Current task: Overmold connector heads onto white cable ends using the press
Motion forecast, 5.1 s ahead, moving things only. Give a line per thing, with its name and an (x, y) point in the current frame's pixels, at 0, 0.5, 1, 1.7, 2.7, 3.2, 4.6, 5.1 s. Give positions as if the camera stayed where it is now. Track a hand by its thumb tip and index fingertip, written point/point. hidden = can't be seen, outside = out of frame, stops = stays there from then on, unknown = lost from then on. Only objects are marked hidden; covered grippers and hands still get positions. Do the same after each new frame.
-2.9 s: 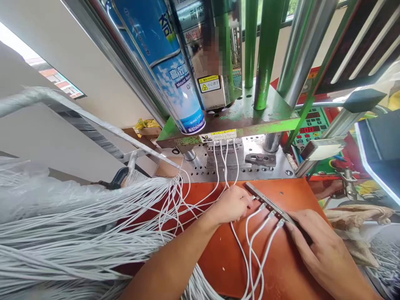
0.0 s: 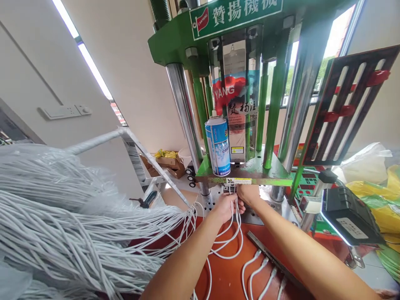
metal connector fixture bar: (275, 262) (275, 262) (275, 262) (275, 262) (275, 262) (275, 262) (246, 188) hidden
metal connector fixture bar: hidden (240, 189) (244, 187) (274, 224) (274, 234) stops
bunch of white cables: (236, 212) (237, 210) (237, 214) (251, 284) outside outside hidden hidden
bunch of white cables: (259, 279) (259, 279) (259, 279) (259, 279) (259, 279) (259, 279) (247, 217) (246, 212)
left hand: (239, 194)/(240, 198) (240, 191)/(243, 196) (242, 194)/(245, 202) (262, 267)/(265, 281) outside outside (253, 219)/(250, 229) (245, 196)/(248, 192)
right hand: (231, 185)/(234, 179) (242, 184)/(244, 178) (255, 185)/(256, 183) (290, 236)/(291, 240) outside outside (258, 188)/(256, 189) unknown

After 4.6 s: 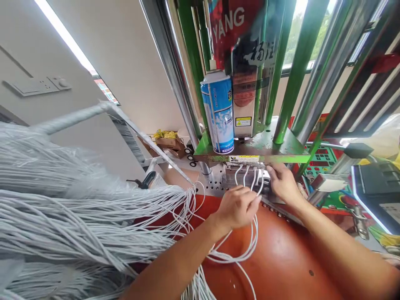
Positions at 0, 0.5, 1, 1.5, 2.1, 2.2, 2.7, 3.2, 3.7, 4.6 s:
bunch of white cables: (251, 196) (249, 189) (244, 185) (244, 185) (244, 186) (244, 186) (241, 186) (240, 188) (238, 185) (242, 196)
left hand: (259, 198)/(255, 208) (250, 175)/(253, 170) (233, 172)/(232, 170) (235, 173)/(235, 174) (235, 175)/(237, 171) (236, 175)/(238, 171) (234, 172)/(235, 172) (230, 172)/(232, 171) (229, 171)/(232, 170) (244, 180)/(246, 169)

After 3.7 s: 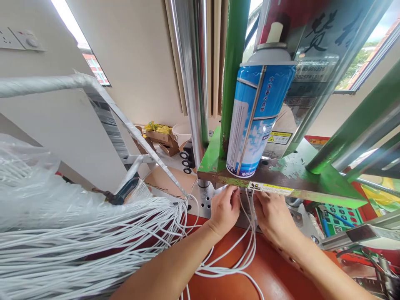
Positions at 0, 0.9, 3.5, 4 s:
bunch of white cables: (250, 217) (251, 234) (251, 240) (251, 240)
left hand: (237, 193)/(240, 191) (252, 206)/(256, 191) outside outside
right hand: (254, 197)/(249, 196) (256, 206)/(250, 197) outside outside

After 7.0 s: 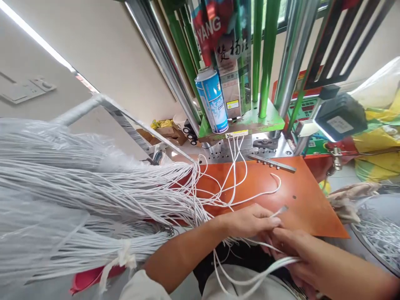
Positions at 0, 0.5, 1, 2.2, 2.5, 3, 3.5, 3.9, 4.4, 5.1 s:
metal connector fixture bar: (272, 163) (272, 163) (272, 163) (272, 167) (271, 166) (270, 167) (268, 169) stops
bunch of white cables: (272, 250) (260, 204) (259, 186) (252, 180) (255, 182) (255, 184) (256, 184) (251, 181) (251, 182) (254, 186)
left hand: (286, 223)/(288, 241) (274, 191)/(277, 203) (269, 179)/(272, 190) (266, 164)/(260, 173) (269, 168)/(264, 177) (268, 172)/(267, 181) (269, 172)/(267, 182) (264, 168)/(263, 174) (267, 165)/(263, 177) (262, 169)/(262, 178)

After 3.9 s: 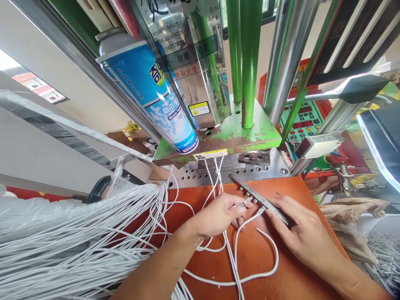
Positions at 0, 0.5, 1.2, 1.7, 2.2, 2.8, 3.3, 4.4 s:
bunch of white cables: (236, 227) (236, 228) (241, 237) (237, 235) (240, 231) (240, 232) (238, 236) (239, 231)
left hand: (254, 207)/(253, 212) (258, 200)/(253, 215) (252, 205)/(252, 218) (251, 204)/(252, 215) (240, 197)/(238, 206) (238, 196)/(237, 204) (243, 198)/(241, 208) (241, 194)/(238, 204)
right hand: (270, 214)/(266, 209) (266, 219)/(262, 213) (267, 217)/(264, 212) (264, 221)/(262, 215) (269, 213)/(267, 208) (270, 213)/(267, 207) (267, 218)/(265, 212) (270, 219)/(266, 213)

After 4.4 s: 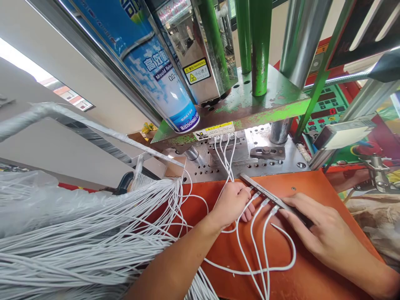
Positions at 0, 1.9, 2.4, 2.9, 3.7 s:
metal connector fixture bar: hidden hidden hidden (231, 139) (253, 180)
bunch of white cables: (226, 161) (227, 170) (226, 170) (227, 167) (243, 230)
bunch of white cables: (253, 225) (253, 236) stops
left hand: (254, 188)/(251, 198) (230, 157)/(232, 163) (228, 158)/(231, 163) (217, 137)/(226, 149) (251, 222)/(258, 230)

